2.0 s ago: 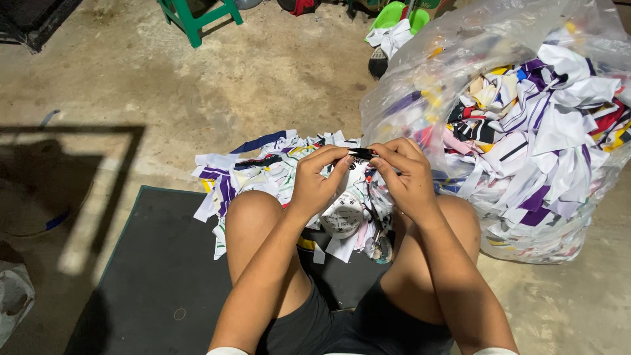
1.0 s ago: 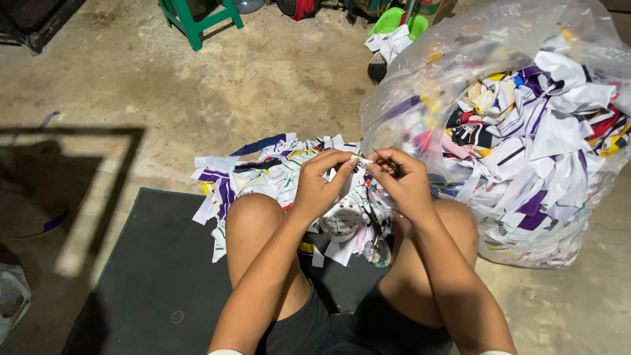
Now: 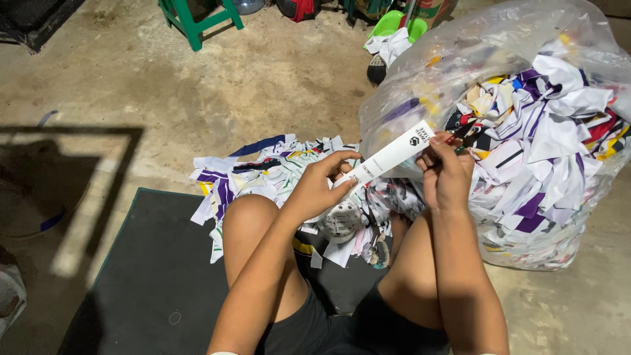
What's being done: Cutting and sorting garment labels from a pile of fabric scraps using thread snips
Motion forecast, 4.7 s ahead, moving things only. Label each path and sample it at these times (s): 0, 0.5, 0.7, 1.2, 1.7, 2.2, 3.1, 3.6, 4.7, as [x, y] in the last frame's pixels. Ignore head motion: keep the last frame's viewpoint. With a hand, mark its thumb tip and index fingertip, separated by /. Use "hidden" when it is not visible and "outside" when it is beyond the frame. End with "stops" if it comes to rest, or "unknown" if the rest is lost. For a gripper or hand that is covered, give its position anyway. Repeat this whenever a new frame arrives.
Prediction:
thread snips with black blades and red-green handles: [456, 146] [468, 144] [465, 148] [532, 148] [536, 154] [553, 165] [564, 177] [563, 176] [420, 150]
long white printed label strip: [385, 160] [364, 152] [359, 152] [334, 125] [370, 176] [352, 155] [337, 154] [247, 107] [301, 138]
left hand: [349, 183]/[357, 156] [316, 157]/[322, 151] [300, 145]/[307, 141] [274, 130]/[277, 127] [280, 188]/[269, 204] [200, 142]/[208, 138] [204, 174]/[165, 143] [97, 69]/[79, 63] [254, 103]/[273, 121]
right hand: [430, 140]/[431, 141] [451, 146]/[448, 143] [456, 151]/[453, 151] [513, 146]/[513, 138] [508, 145]/[506, 150] [525, 153]/[524, 159] [545, 160]/[541, 164] [539, 160]/[539, 167] [388, 144]/[386, 138]

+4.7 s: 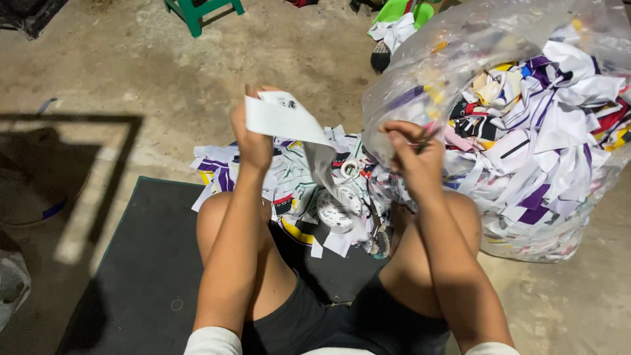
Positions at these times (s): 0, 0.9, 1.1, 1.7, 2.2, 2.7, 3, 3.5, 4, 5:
thread snips with black blades and red-green handles: [424, 140] [397, 145] [371, 169] [371, 165] [365, 143] [348, 143] [348, 160] [352, 158] [368, 148] [374, 158]
long white printed label strip: [301, 126] [320, 204] [335, 203] [329, 189] [326, 182] [329, 206] [334, 204] [342, 212] [338, 190] [329, 195]
left hand: [253, 90]/[273, 108] [290, 200]/[304, 184] [341, 146]/[334, 172] [338, 149]/[340, 156] [324, 130]/[330, 137] [343, 162]/[341, 171] [342, 170]/[347, 143] [350, 166]/[347, 153] [330, 144]/[330, 139] [346, 192]/[359, 159]
right hand: [391, 134]/[389, 127] [357, 148]/[355, 139] [342, 178]/[336, 174] [346, 171]/[343, 152] [345, 142]/[341, 148] [343, 152]/[346, 149] [362, 159]/[356, 160] [370, 163]/[366, 150] [350, 159]/[352, 156] [351, 170]/[350, 175]

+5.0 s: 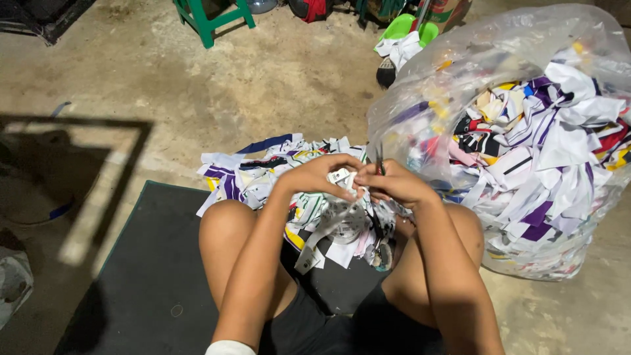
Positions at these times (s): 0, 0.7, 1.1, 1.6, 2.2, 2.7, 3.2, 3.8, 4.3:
thread snips with black blades and red-green handles: [380, 168] [392, 169] [429, 155] [399, 168] [459, 167] [452, 169] [454, 167] [434, 171] [429, 171]
long white printed label strip: [335, 202] [360, 203] [331, 147] [349, 184] [342, 158] [329, 158] [327, 153] [353, 189] [357, 181]
left hand: [352, 199]/[366, 168] [350, 181]/[350, 148] [276, 116]/[276, 106] [354, 181]/[354, 146] [286, 140]/[287, 111] [261, 145]/[266, 129] [251, 145]/[243, 121] [368, 179]/[371, 173] [372, 175]/[368, 167]
right hand: [358, 179]/[356, 184] [365, 183]/[363, 169] [393, 166]/[396, 153] [368, 179]/[370, 166] [420, 170]/[421, 157] [415, 172]/[416, 162] [424, 166]/[425, 158] [395, 171]/[391, 157] [390, 169]/[391, 166]

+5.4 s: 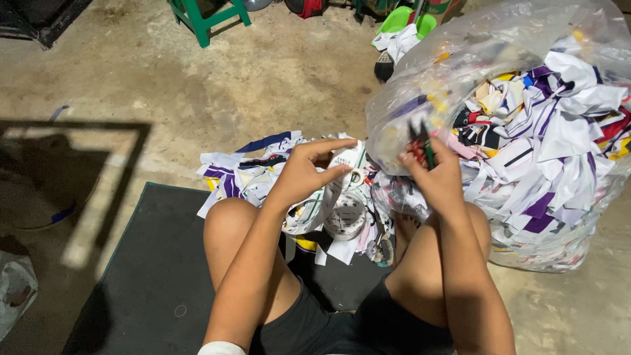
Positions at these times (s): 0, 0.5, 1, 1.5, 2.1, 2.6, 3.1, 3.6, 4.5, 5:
thread snips with black blades and red-green handles: [423, 144] [437, 146] [457, 151] [436, 147] [398, 172] [391, 176] [388, 175] stops
long white printed label strip: [337, 185] [368, 183] [378, 186] [355, 186] [346, 189] [354, 195] stops
left hand: [349, 172]/[355, 143] [371, 194]/[387, 174] [371, 204]/[391, 189] [363, 187]/[375, 156] [360, 175]/[366, 143] [372, 181]/[379, 149] stops
right hand: [402, 158]/[409, 150] [403, 148]/[401, 147] [421, 143]/[424, 146] [412, 148]/[424, 138] [396, 170]/[404, 174] [387, 172]/[400, 177] stops

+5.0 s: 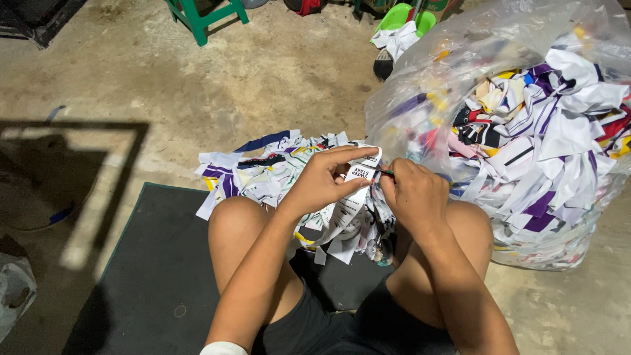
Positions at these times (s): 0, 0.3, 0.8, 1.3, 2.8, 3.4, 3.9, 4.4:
thread snips with black blades and red-green handles: [384, 172] [383, 171] [382, 172] [381, 173] [410, 161] [403, 173] [410, 168] [398, 138]
long white printed label strip: [351, 197] [350, 197] [351, 198] [351, 199] [343, 196] [330, 192] [344, 203] [315, 177]
single white printed garment label: hidden hidden hidden hidden [360, 146] [359, 159] [373, 160] [365, 138]
left hand: [369, 181]/[377, 150] [368, 181]/[377, 150] [368, 182]/[378, 151] [369, 182]/[379, 152] [357, 176]/[358, 130] [345, 170]/[349, 133] [362, 189]/[369, 147] [320, 152]/[309, 115]
right hand: [385, 171]/[398, 180] [384, 170]/[398, 181] [384, 170]/[396, 180] [382, 172]/[393, 178] [381, 176]/[386, 166] [379, 182]/[379, 177] [385, 173]/[384, 165] [377, 154]/[378, 148]

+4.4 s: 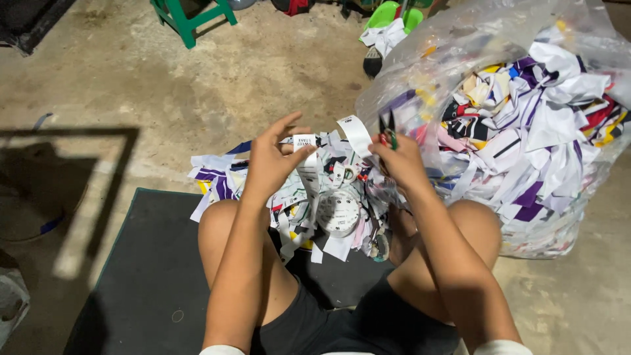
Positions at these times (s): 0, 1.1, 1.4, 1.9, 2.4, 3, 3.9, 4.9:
thread snips with black blades and red-green handles: [388, 134] [347, 209] [338, 213] [363, 147] [396, 133] [373, 151] [409, 130] [379, 173]
long white printed label strip: [308, 176] [303, 174] [303, 174] [316, 170] [339, 175] [340, 170] [338, 182] [343, 180]
left hand: [312, 151]/[299, 114] [315, 153]/[311, 140] [315, 155]/[311, 136] [324, 158]/[314, 119] [344, 168]/[340, 123] [351, 177]/[353, 130] [352, 177]/[361, 154] [332, 145]/[321, 120]
right hand: [369, 151]/[369, 144] [345, 216]/[346, 216] [341, 222]/[338, 209] [335, 148]/[331, 137] [369, 141]/[368, 132] [355, 153]/[353, 147] [383, 131]/[387, 120] [355, 182]/[352, 175]

